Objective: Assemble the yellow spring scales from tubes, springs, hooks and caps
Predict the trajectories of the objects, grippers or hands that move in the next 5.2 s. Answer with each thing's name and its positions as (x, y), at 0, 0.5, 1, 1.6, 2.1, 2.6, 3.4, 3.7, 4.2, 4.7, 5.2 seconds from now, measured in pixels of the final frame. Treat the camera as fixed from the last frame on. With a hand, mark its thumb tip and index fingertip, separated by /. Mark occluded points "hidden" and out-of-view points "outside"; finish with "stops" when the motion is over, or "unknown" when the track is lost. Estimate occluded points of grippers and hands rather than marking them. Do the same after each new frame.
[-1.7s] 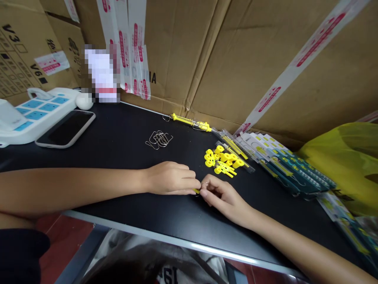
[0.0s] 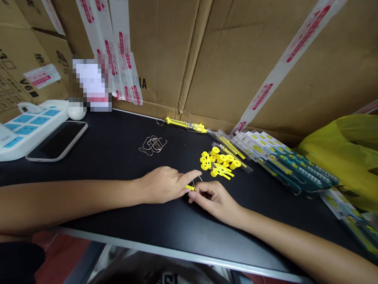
left hand: (189, 188)/(197, 173) (185, 186)/(192, 173) (185, 186)/(194, 173) (187, 187)/(196, 173) (188, 186)/(197, 172) (186, 186)/(181, 187) stops
right hand: (189, 194)/(192, 205) (187, 189)/(185, 201) (188, 189)/(187, 203) (188, 190)/(187, 208) (189, 190)/(189, 207) (190, 192)/(190, 204) (190, 193)/(196, 208) stops

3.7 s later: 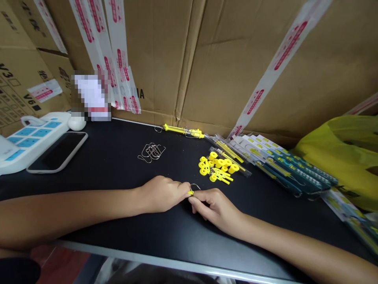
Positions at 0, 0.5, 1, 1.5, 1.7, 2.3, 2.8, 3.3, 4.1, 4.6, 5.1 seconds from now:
yellow plunger rod with spring: (191, 192) (190, 194) (189, 193) (190, 194) (178, 166) (189, 202) (184, 207) (184, 191) (190, 185) stops
metal wire hook: (195, 187) (195, 189) (195, 187) (195, 189) (190, 219) (159, 154) hidden hidden hidden hidden hidden
yellow end cap: hidden hidden hidden hidden hidden hidden hidden (184, 191) (194, 186) (195, 186) (208, 186)
left hand: (185, 193)/(181, 194) (185, 193)/(180, 195) (187, 193)/(180, 195) (188, 194)/(180, 195) (182, 176)/(174, 180) (188, 203)/(178, 198) (191, 215)/(191, 210) (190, 217)/(200, 227) (185, 186)/(196, 178) (185, 183)/(184, 183) (186, 187)/(186, 183)
right hand: (189, 200)/(196, 216) (190, 200)/(199, 217) (189, 200)/(196, 219) (191, 201)/(197, 218) (189, 226)/(205, 238) (158, 159)/(168, 167) (171, 164)/(171, 176) (183, 185)/(186, 193) (195, 189)/(193, 188) (192, 184)/(193, 191) (206, 191)/(204, 190)

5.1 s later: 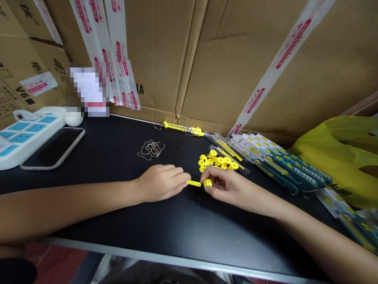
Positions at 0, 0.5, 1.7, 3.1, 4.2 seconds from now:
yellow plunger rod with spring: (190, 182) (189, 183) (189, 197) (235, 154) (238, 160)
yellow end cap: (208, 184) (224, 167) hidden hidden hidden
left hand: (186, 184)/(186, 181) (186, 185)/(186, 182) (190, 213)/(191, 211) (182, 219)/(169, 206) (184, 212)/(171, 203)
right hand: (206, 189)/(204, 187) (229, 171)/(223, 167) (193, 205)/(191, 209) (239, 156)/(241, 158) (191, 206)/(196, 217)

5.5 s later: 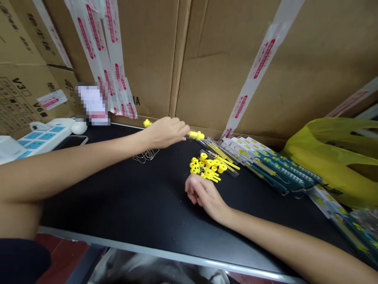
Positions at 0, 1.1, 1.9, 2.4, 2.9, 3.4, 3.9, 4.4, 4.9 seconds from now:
yellow spring scale with clear tube: (174, 130) (163, 179) (162, 174) (159, 177) (158, 181) stops
yellow adjusting nut: (201, 136) hidden (188, 180) (187, 184) (186, 190) stops
left hand: (187, 140)/(183, 135) (175, 183)/(170, 181) (173, 234)/(192, 211) outside (176, 190)/(178, 185) (177, 190)/(182, 184) stops
right hand: (189, 179)/(187, 193) (189, 183)/(194, 191) (186, 184)/(190, 182) (183, 190)/(189, 185) (185, 193)/(188, 192) (186, 186)/(189, 188) (184, 194)/(192, 194) (183, 192)/(190, 195) (182, 195)/(190, 192)

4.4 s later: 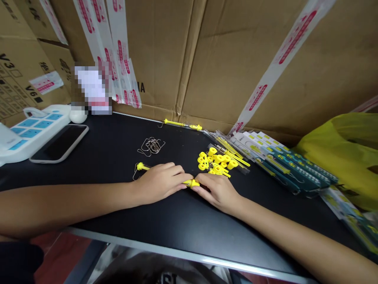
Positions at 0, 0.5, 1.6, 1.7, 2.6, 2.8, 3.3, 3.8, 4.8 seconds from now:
right hand: (193, 188)/(199, 191) (192, 191)/(199, 188) (196, 186)/(199, 190) (195, 188)/(199, 191) (196, 187)/(200, 189) (195, 189)/(198, 188) (196, 186)/(199, 187) (195, 191)/(198, 182) (195, 188)/(197, 185)

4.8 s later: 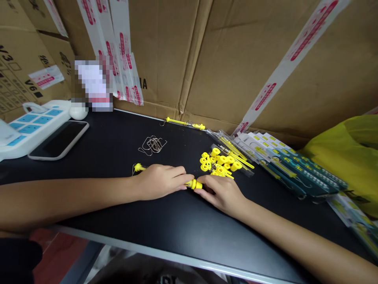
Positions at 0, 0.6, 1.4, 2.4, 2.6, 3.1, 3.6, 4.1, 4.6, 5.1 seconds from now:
left hand: (186, 187)/(191, 179) (186, 187)/(191, 179) (185, 187)/(190, 179) (186, 187)/(191, 178) (186, 187)/(190, 179) (186, 187)/(191, 178) (185, 184)/(192, 174) (184, 184)/(190, 174) (186, 186)/(183, 180) (185, 188)/(184, 185)
right hand: (196, 189)/(198, 186) (196, 190)/(198, 186) (196, 190)/(196, 184) (197, 189)/(197, 186) (196, 190)/(198, 186) (199, 190)/(199, 188) (200, 185)/(204, 190) (200, 183)/(198, 180) (196, 190)/(195, 184) (196, 192)/(195, 189)

